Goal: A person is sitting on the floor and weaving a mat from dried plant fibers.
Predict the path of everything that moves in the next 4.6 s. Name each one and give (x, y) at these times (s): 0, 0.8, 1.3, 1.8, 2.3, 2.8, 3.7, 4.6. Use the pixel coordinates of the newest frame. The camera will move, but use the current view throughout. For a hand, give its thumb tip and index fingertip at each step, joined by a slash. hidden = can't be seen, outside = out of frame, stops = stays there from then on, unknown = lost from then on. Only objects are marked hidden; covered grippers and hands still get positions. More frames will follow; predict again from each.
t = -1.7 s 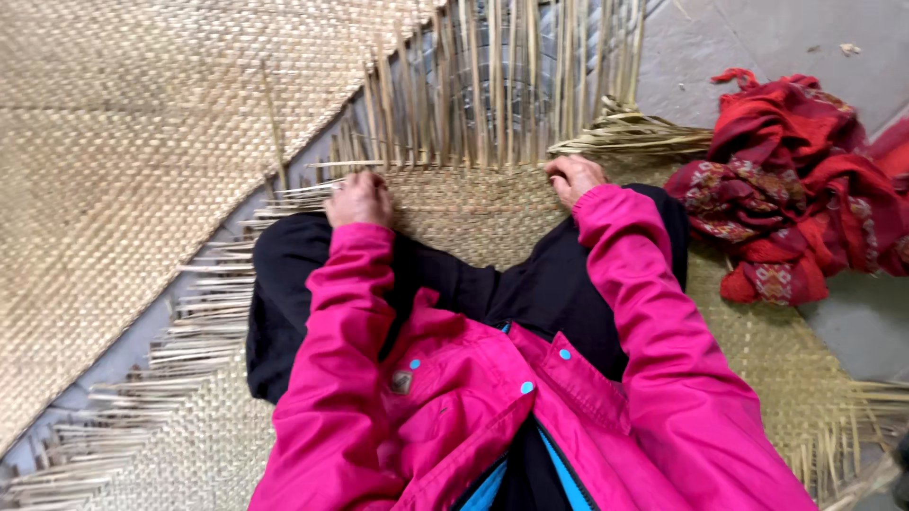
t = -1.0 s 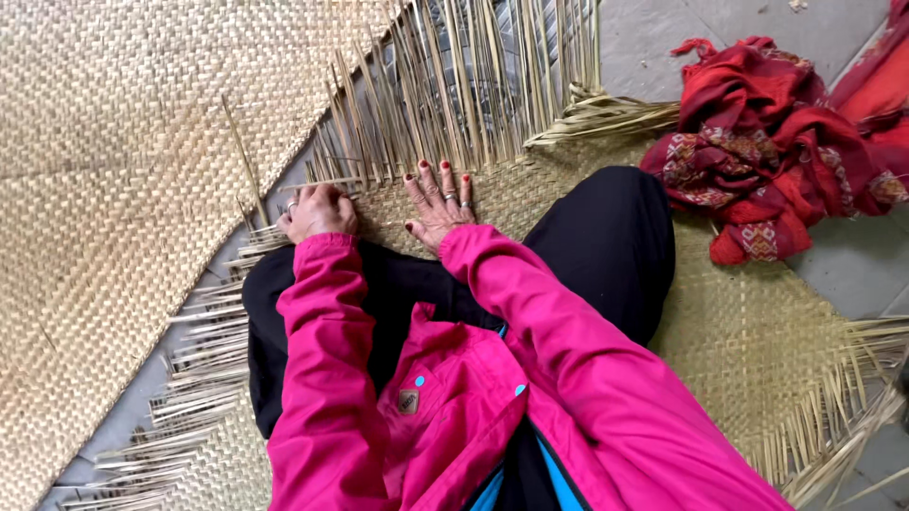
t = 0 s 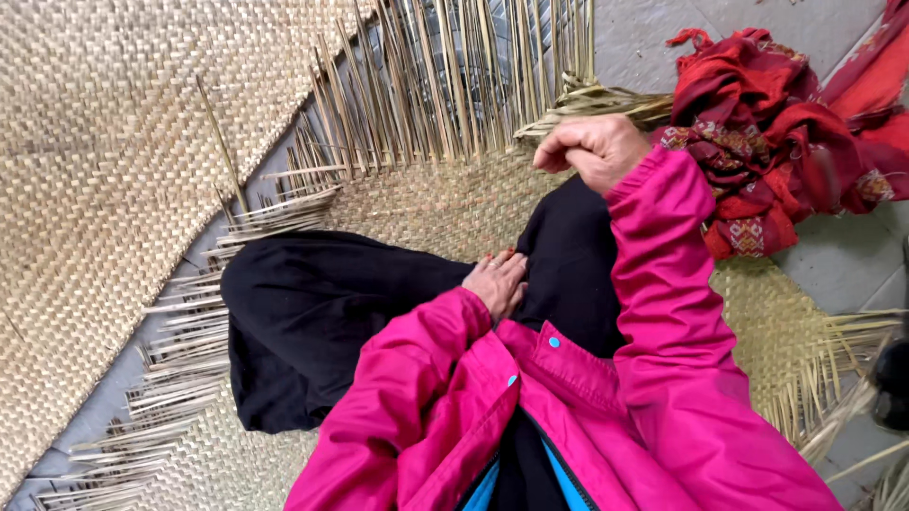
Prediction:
left hand: (524, 285)/(527, 263) (521, 284)/(516, 268) (521, 303)/(503, 296) (517, 291)/(513, 280) (520, 305)/(516, 297) (520, 280)/(514, 242) (522, 280)/(516, 235) (527, 270)/(513, 230)
right hand: (571, 156)/(537, 165) (524, 283)/(530, 267) (521, 307)/(528, 296) (546, 248)/(538, 249) (529, 305)/(540, 298) (546, 251)/(526, 242) (535, 279)/(523, 246) (538, 235)/(523, 227)

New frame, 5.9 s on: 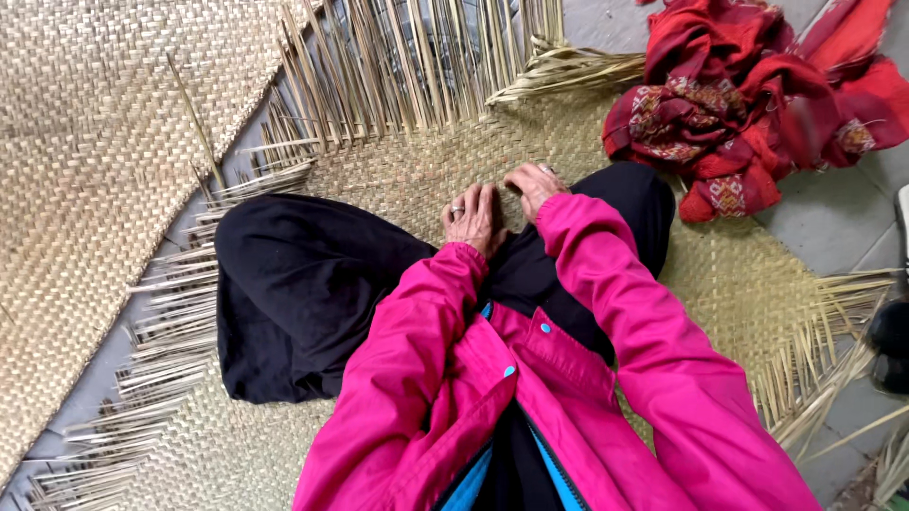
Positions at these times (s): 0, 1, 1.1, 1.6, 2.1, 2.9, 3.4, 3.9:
left hand: (506, 233)/(491, 185) (505, 230)/(489, 181) (507, 228)/(492, 176) (507, 230)/(487, 179) (500, 215)/(487, 160) (501, 202)/(485, 161) (493, 194)/(490, 164) (499, 201)/(486, 150)
right hand: (525, 192)/(507, 176) (524, 187)/(506, 168) (527, 182)/(506, 166) (523, 178)/(507, 174) (522, 181)/(505, 160) (508, 180)/(509, 159) (514, 181)/(504, 160) (509, 155)/(510, 143)

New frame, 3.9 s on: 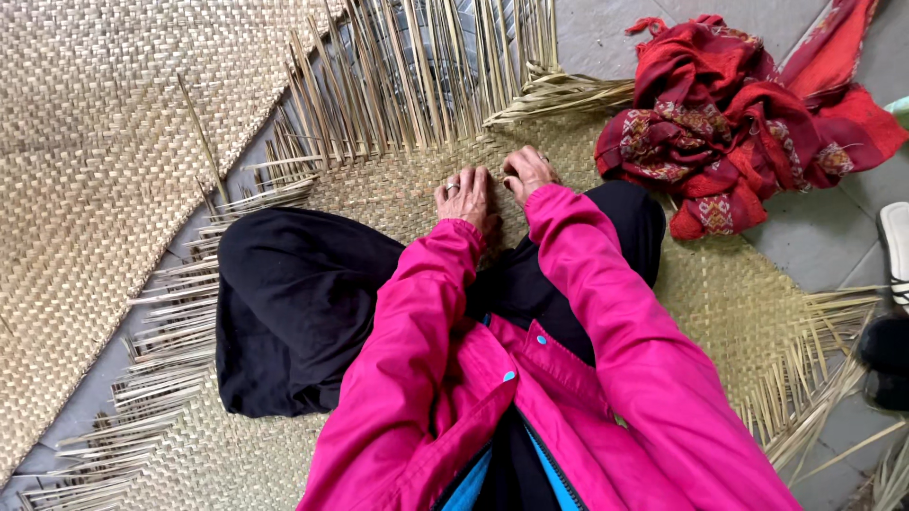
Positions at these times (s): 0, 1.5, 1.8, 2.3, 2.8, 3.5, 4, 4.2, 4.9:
left hand: (495, 223)/(482, 174) (489, 194)/(490, 172) (498, 222)/(487, 168) (496, 220)/(488, 158) (500, 221)/(493, 169) (499, 197)/(485, 156) (495, 206)/(484, 161) (491, 187)/(473, 144) (491, 190)/(478, 148)
right hand: (505, 179)/(505, 168) (517, 187)/(507, 176) (515, 190)/(503, 162) (518, 167)/(507, 158) (507, 187)/(504, 161) (509, 182)/(498, 152) (505, 182)/(497, 153) (506, 162)/(498, 139) (505, 170)/(497, 145)

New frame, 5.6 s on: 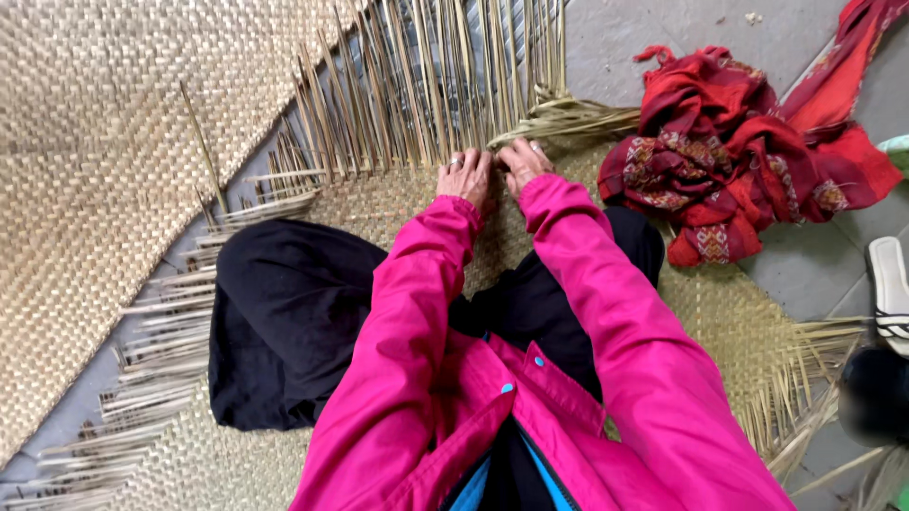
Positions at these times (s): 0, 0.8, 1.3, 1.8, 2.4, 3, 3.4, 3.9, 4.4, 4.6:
long dried reed strand: hidden hidden hidden hidden hidden (480, 65) (513, 61) (474, 52) hidden hidden
left hand: (491, 210)/(487, 167) (490, 211)/(483, 158) (496, 282)/(500, 236) (518, 242)/(513, 200) (520, 219)/(509, 186) (484, 116)/(473, 92) (496, 140)/(489, 144) (488, 91)/(477, 104) (510, 304)/(520, 276) (513, 273)/(522, 237)
right hand: (507, 181)/(499, 165) (507, 173)/(505, 162) (535, 196)/(527, 168) (534, 194)/(531, 173) (527, 197)/(522, 179) (485, 235)/(505, 191) (486, 238)/(505, 191) (487, 258)/(500, 208) (568, 204)/(552, 202) (555, 214)/(536, 211)

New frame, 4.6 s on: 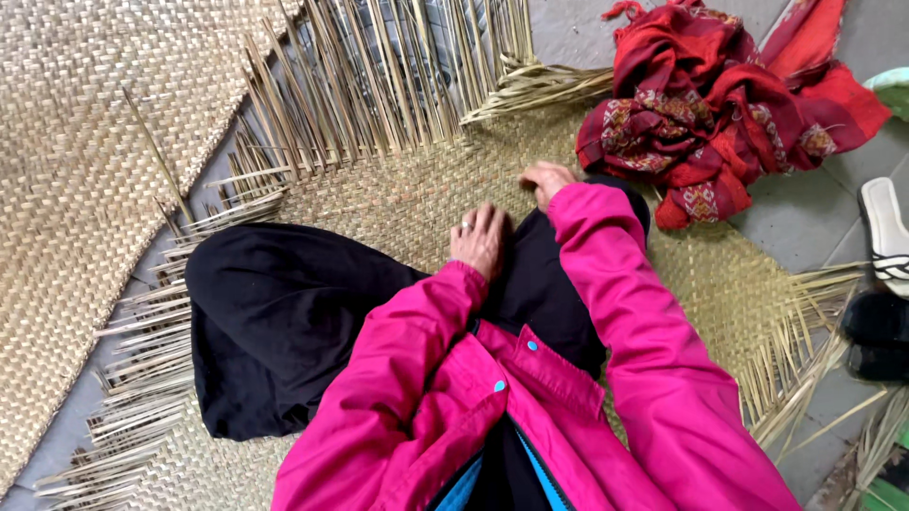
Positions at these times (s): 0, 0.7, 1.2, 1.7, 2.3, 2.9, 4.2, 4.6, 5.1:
left hand: (500, 251)/(506, 213) (507, 256)/(506, 210) (511, 314)/(530, 279) (515, 297)/(517, 279) (512, 307)/(519, 272) (217, 358)/(189, 354) (222, 329)/(203, 327) (391, 288)/(385, 262) (523, 327)/(516, 323)
right hand: (539, 186)/(519, 185) (532, 169)/(525, 164) (533, 278)/(534, 273) (530, 279)/(536, 274) (524, 295)/(523, 271) (451, 274)/(458, 218) (464, 352)/(463, 321) (527, 326)/(540, 314) (537, 326)/(546, 316)

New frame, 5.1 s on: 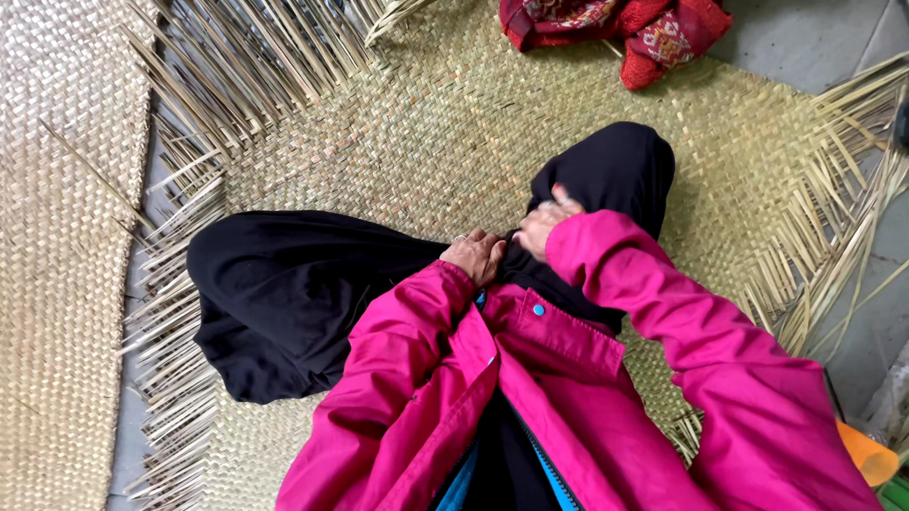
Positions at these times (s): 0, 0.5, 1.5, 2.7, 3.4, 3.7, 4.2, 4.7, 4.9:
left hand: (505, 245)/(502, 244) (508, 250)/(494, 254) (498, 241)/(493, 199) (508, 224)/(473, 180) (506, 226)/(478, 182) (504, 224)/(476, 172) (502, 226)/(477, 174) (503, 220)/(476, 172) (502, 218)/(477, 168)
right hand: (510, 236)/(523, 225) (540, 220)/(548, 221) (525, 229)/(515, 207) (519, 196)/(501, 175) (519, 227)/(500, 188) (498, 157)/(489, 151) (514, 191)/(490, 176) (507, 171)/(480, 153) (500, 163)/(483, 157)

